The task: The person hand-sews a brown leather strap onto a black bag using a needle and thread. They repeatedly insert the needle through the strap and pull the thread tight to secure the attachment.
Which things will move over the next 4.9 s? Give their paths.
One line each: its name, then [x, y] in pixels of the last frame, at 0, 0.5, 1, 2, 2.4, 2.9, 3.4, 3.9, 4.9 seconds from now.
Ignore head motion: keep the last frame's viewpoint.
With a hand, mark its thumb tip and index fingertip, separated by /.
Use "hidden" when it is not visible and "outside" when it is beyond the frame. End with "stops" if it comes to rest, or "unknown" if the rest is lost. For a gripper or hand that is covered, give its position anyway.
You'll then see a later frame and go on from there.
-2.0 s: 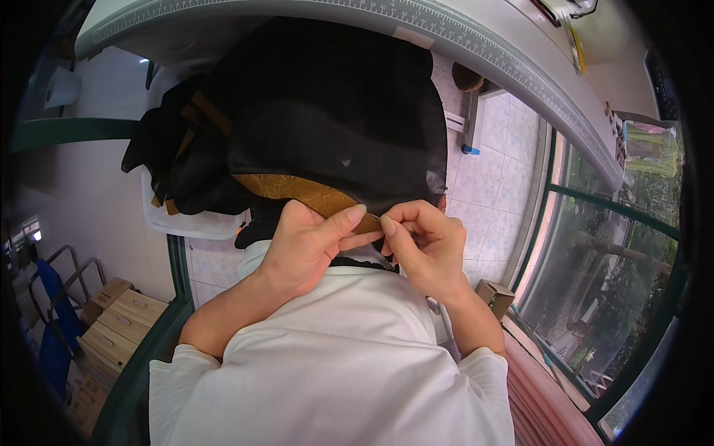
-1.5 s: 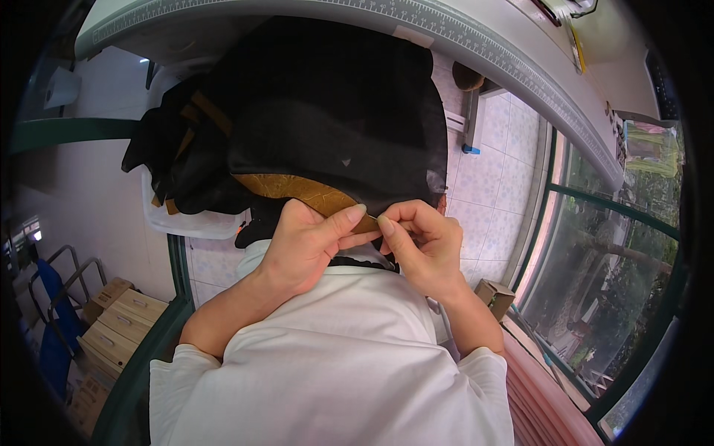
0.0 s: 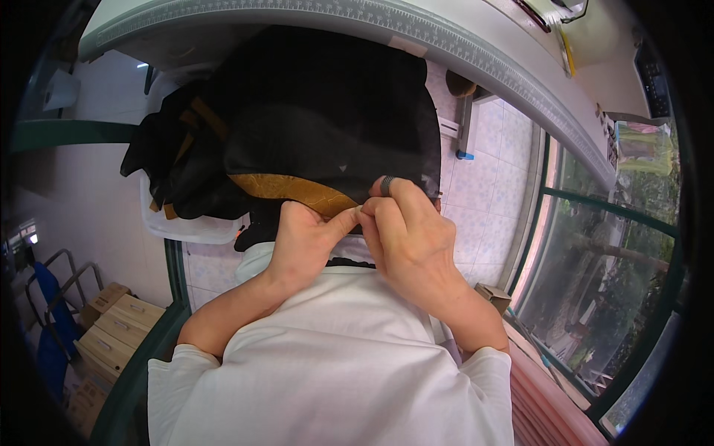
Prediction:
left hand: [360, 210]/[366, 218] [350, 211]/[362, 216] [349, 208]/[362, 218] [349, 204]/[354, 236] [348, 206]/[359, 229] [353, 211]/[364, 220] [349, 212]/[360, 216] [344, 208]/[362, 212] [343, 209]/[351, 230]

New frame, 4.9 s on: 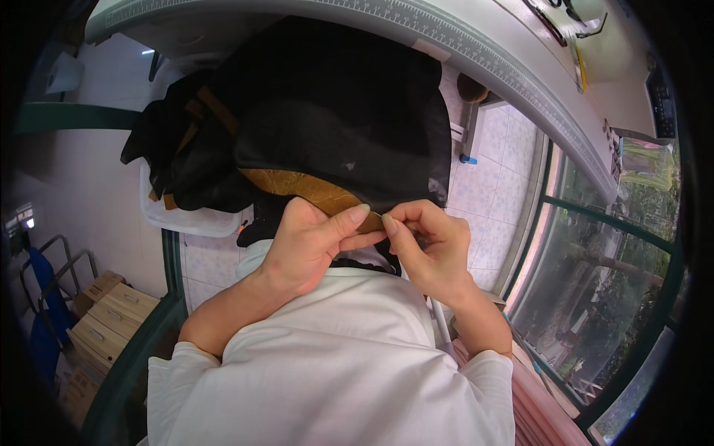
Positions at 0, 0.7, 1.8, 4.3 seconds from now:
left hand: [355, 210]/[362, 231] [358, 210]/[372, 219] [354, 204]/[373, 213] [351, 205]/[371, 211]

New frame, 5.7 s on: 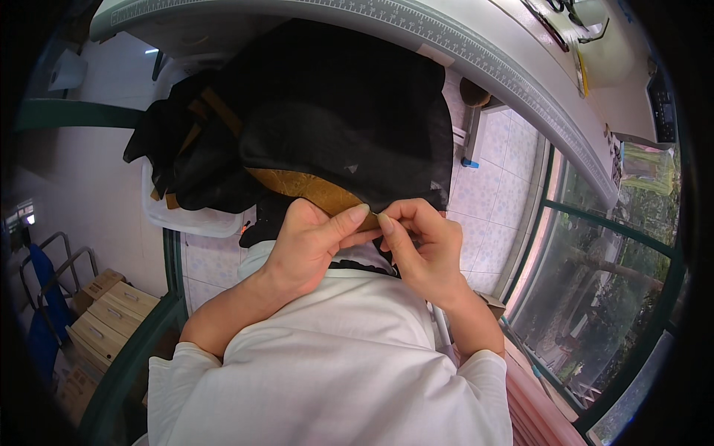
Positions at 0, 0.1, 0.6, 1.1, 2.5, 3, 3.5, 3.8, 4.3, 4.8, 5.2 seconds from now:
sewing needle with thread: [374, 214] [375, 215] hidden hidden [373, 214] [385, 223] [397, 232] [403, 237] [373, 211] [371, 212] hidden
left hand: [357, 208]/[374, 218] [361, 211]/[377, 217] [352, 204]/[370, 211] [350, 204]/[372, 213] [360, 207]/[374, 220] [358, 204]/[378, 204] [352, 202]/[374, 203] [351, 206]/[370, 219] stops

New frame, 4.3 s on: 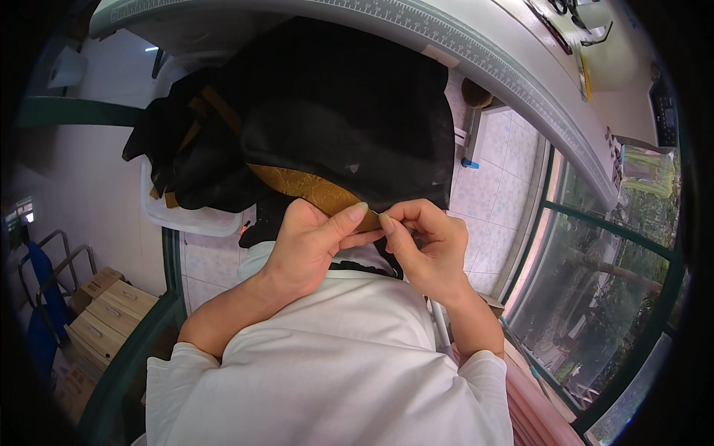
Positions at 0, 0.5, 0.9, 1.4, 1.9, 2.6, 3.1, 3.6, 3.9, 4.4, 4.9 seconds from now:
sewing needle with thread: [375, 213] [373, 214] hidden hidden hidden hidden hidden hidden [384, 225] [376, 214] [375, 213]
left hand: [356, 204]/[375, 221] [358, 207]/[374, 221] [365, 215]/[372, 217] [348, 202]/[372, 207] [349, 196]/[373, 207] [350, 198]/[369, 211] [354, 196]/[371, 219] [352, 198]/[375, 205] [354, 203]/[371, 223] [358, 202]/[376, 226] [360, 200]/[371, 232]

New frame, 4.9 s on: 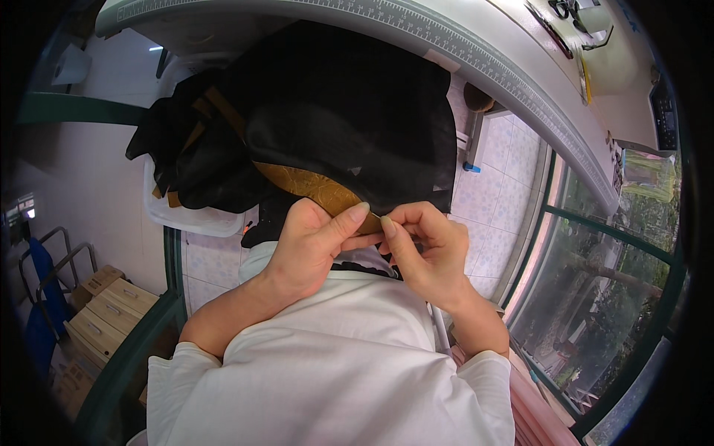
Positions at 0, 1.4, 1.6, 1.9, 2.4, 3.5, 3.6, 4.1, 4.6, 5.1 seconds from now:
left hand: [362, 202]/[372, 233] [350, 198]/[376, 199] [351, 197]/[375, 202] [351, 203]/[373, 210] [353, 204]/[372, 211] [360, 209]/[373, 214] [357, 205]/[374, 212] [351, 201]/[375, 201] [354, 204]/[374, 212] [354, 205]/[374, 214]

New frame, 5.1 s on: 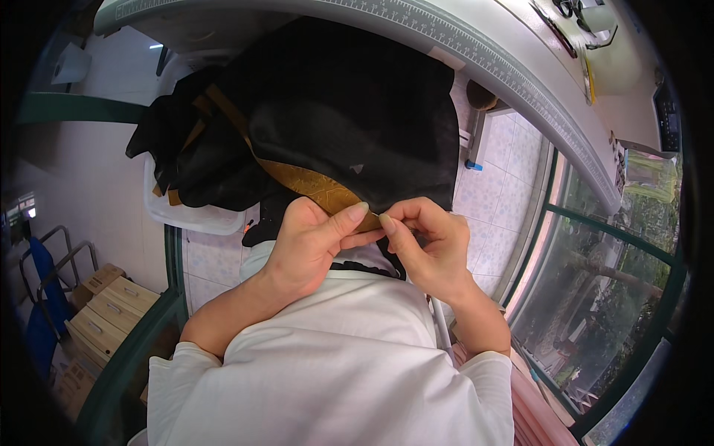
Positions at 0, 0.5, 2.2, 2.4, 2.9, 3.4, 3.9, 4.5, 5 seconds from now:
sewing needle with thread: [374, 213] hidden hidden [397, 229] [378, 213] [376, 214] hidden hidden hidden
left hand: [357, 204]/[377, 213] [364, 217]/[374, 218] [356, 201]/[378, 204] [359, 203]/[381, 204] [360, 206]/[379, 211] [361, 206]/[378, 214] [366, 216]/[374, 217] [357, 204]/[379, 197] [358, 201]/[381, 198]

